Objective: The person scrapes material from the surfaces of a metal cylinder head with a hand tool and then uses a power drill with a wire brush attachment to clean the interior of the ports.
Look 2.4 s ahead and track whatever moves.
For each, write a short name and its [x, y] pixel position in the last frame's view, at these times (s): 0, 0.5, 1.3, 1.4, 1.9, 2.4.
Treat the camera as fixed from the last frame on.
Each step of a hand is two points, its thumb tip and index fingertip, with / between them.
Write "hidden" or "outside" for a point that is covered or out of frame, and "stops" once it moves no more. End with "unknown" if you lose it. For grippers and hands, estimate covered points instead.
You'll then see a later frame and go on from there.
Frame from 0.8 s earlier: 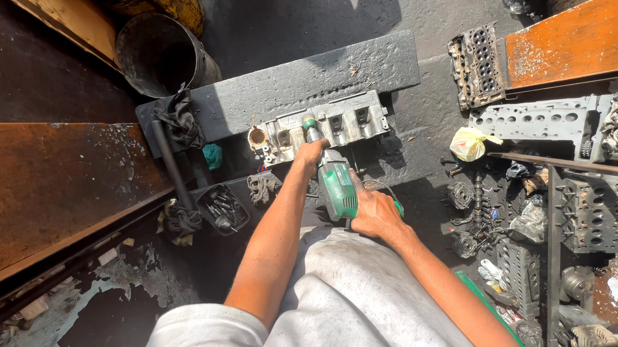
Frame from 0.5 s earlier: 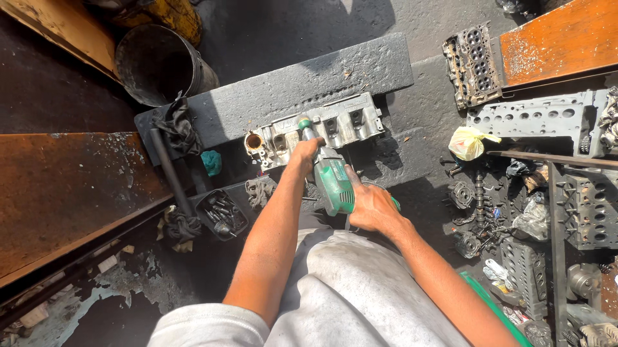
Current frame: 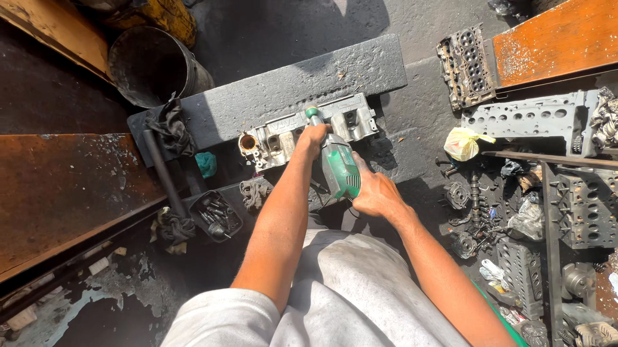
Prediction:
green power drill with wire brush: [339, 164] [302, 170] [270, 178] [267, 178] [270, 184] [274, 191]
left hand: [329, 126]/[329, 132] [291, 138]/[292, 142] [271, 144]/[274, 146] [271, 144]/[274, 148] [271, 147]/[274, 149] [273, 153]/[277, 155]
right hand: [364, 202]/[359, 149] [336, 207]/[321, 156] [291, 209]/[283, 158] [288, 211]/[281, 160] [289, 219]/[278, 166] [292, 227]/[279, 175]

